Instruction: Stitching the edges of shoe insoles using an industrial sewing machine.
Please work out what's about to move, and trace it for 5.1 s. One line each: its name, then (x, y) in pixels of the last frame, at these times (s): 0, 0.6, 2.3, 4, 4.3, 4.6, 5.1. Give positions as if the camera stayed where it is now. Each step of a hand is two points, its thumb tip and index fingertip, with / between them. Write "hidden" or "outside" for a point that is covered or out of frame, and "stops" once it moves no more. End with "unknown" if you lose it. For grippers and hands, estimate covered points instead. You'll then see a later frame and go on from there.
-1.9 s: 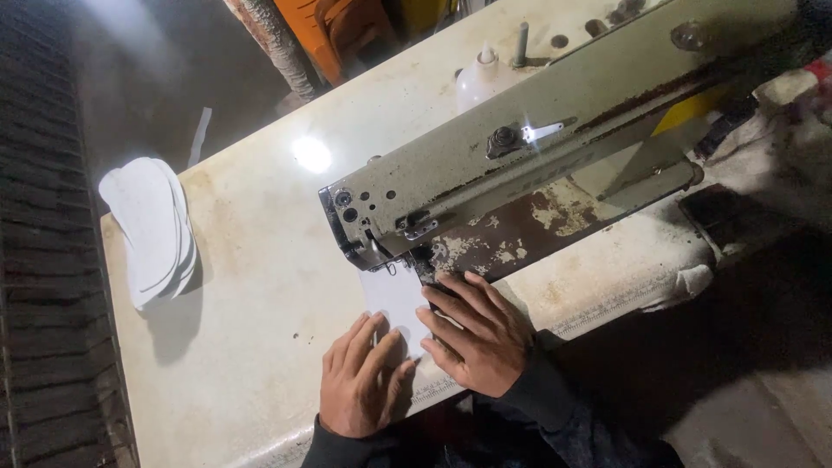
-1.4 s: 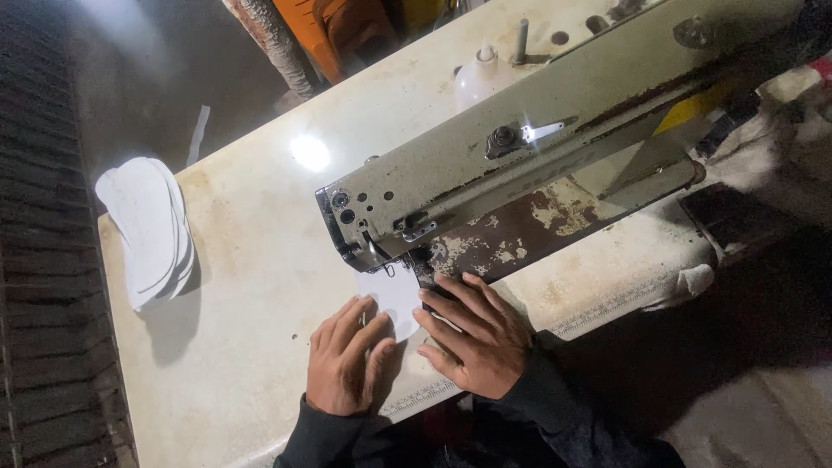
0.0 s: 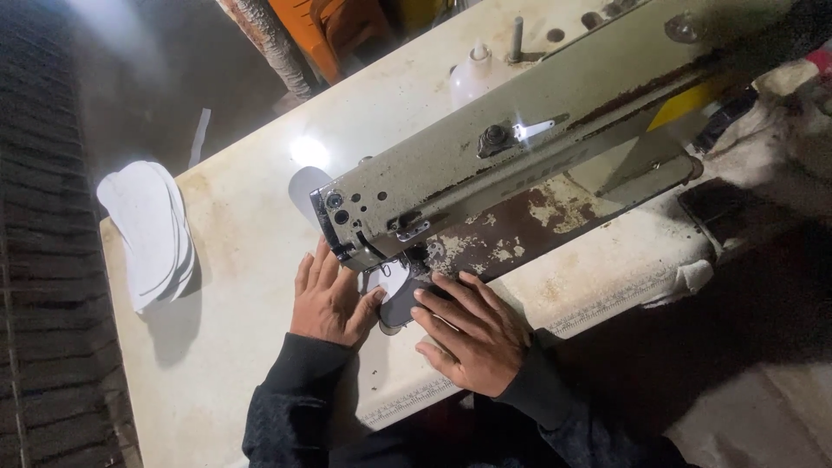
white shoe insole: (348, 234) (329, 252) (388, 317) (343, 272) (344, 257) (348, 247) (334, 205)
left hand: (377, 292)/(363, 249) (388, 287)/(365, 273) (350, 412)/(329, 382) unknown

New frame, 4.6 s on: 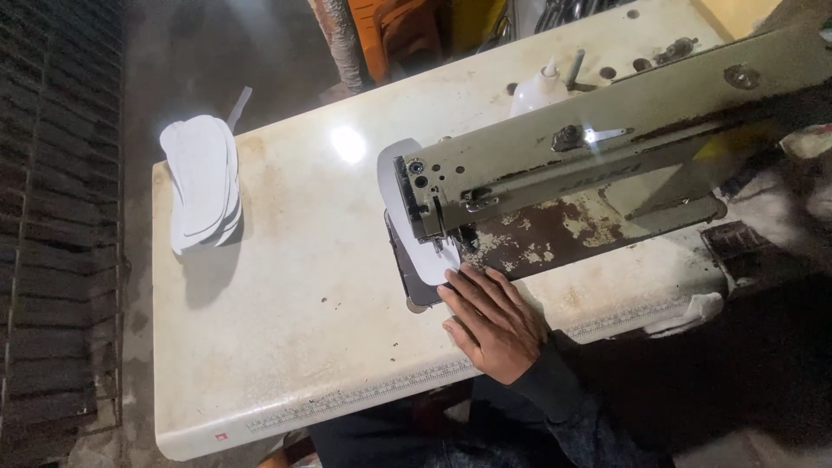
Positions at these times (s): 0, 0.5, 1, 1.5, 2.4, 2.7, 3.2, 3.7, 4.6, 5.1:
white shoe insole: (412, 214) (412, 173) (412, 173) (412, 173) (408, 161) (299, 150) (206, 169) stops
white shoe insole: hidden (390, 365) (449, 354) (445, 328) (443, 315) (428, 301) (425, 285) (424, 270) (422, 255) (423, 239)
right hand: (447, 326)/(441, 290) (445, 327)/(448, 287) (462, 320)/(437, 313) (466, 313)/(446, 299) (475, 330)/(443, 306) (475, 339)/(442, 307) (436, 361)/(438, 299) (438, 347)/(445, 294) (448, 319)/(452, 283) (449, 322)/(451, 286)

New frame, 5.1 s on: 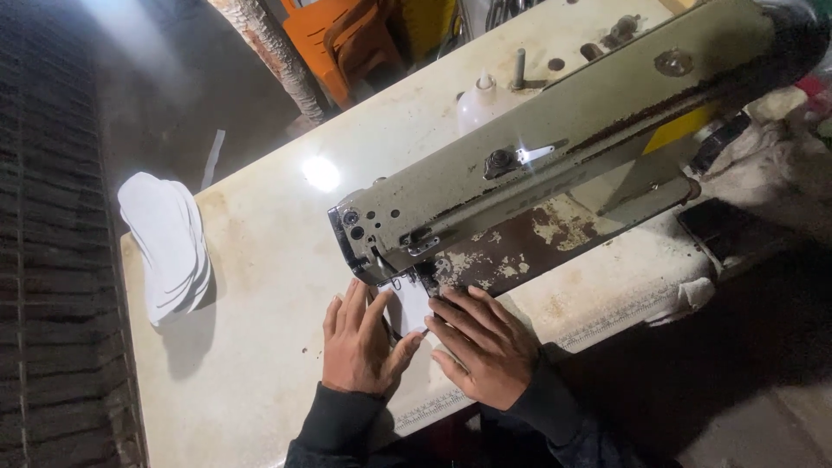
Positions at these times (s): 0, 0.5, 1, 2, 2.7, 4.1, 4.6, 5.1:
white shoe insole: (393, 270) (380, 250) (372, 237) (338, 314) (408, 341) (401, 308) (396, 281) (389, 262)
left hand: (419, 337)/(386, 294) (405, 320)/(382, 296) (400, 306)/(376, 294) (409, 331)/(383, 293) (444, 397)/(420, 357) (413, 371)/(402, 337) (409, 351)/(390, 297) (406, 329)/(388, 291)

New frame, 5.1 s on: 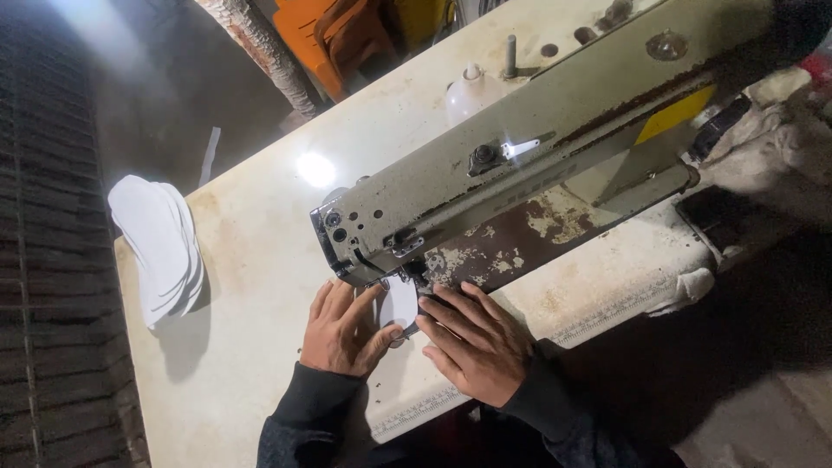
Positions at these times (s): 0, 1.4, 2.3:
white shoe insole: (381, 260) (337, 277) (396, 336)
left hand: (400, 327)/(381, 289) (386, 300)/(366, 299) (421, 380)/(405, 338)

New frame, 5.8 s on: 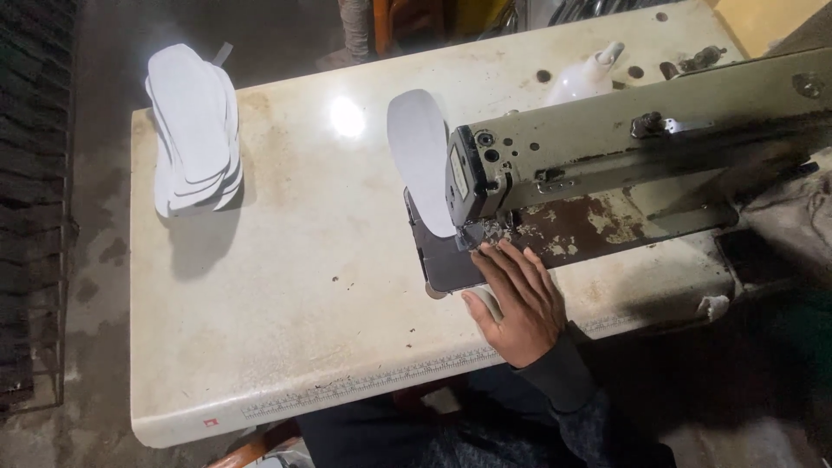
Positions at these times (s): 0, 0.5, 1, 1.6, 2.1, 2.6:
white shoe insole: hidden hidden (246, 404) (464, 345) (475, 327) (469, 309)
right hand: (462, 296)/(475, 259) (462, 296)/(474, 262) (465, 302)/(477, 264) (492, 317)/(464, 298) (485, 299)/(473, 277) (501, 311)/(469, 297)

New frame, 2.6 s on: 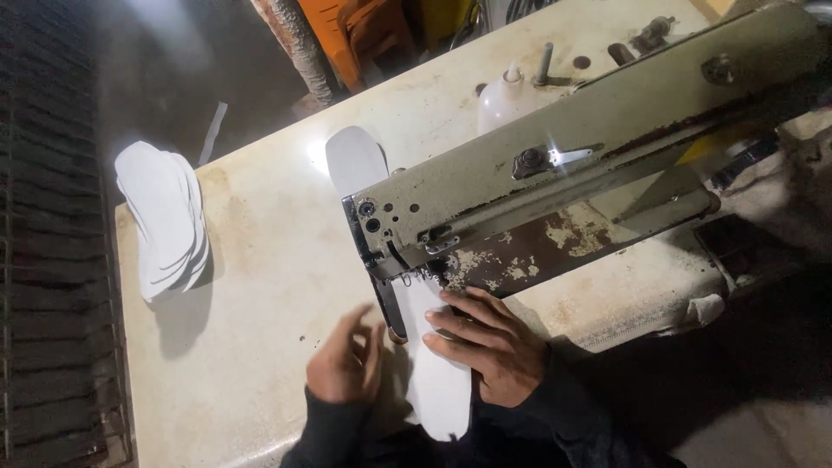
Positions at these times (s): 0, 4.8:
white shoe insole: (433, 351) (377, 188)
left hand: (383, 328)/(373, 307) outside
right hand: (469, 347)/(429, 339) (433, 377)/(421, 347)

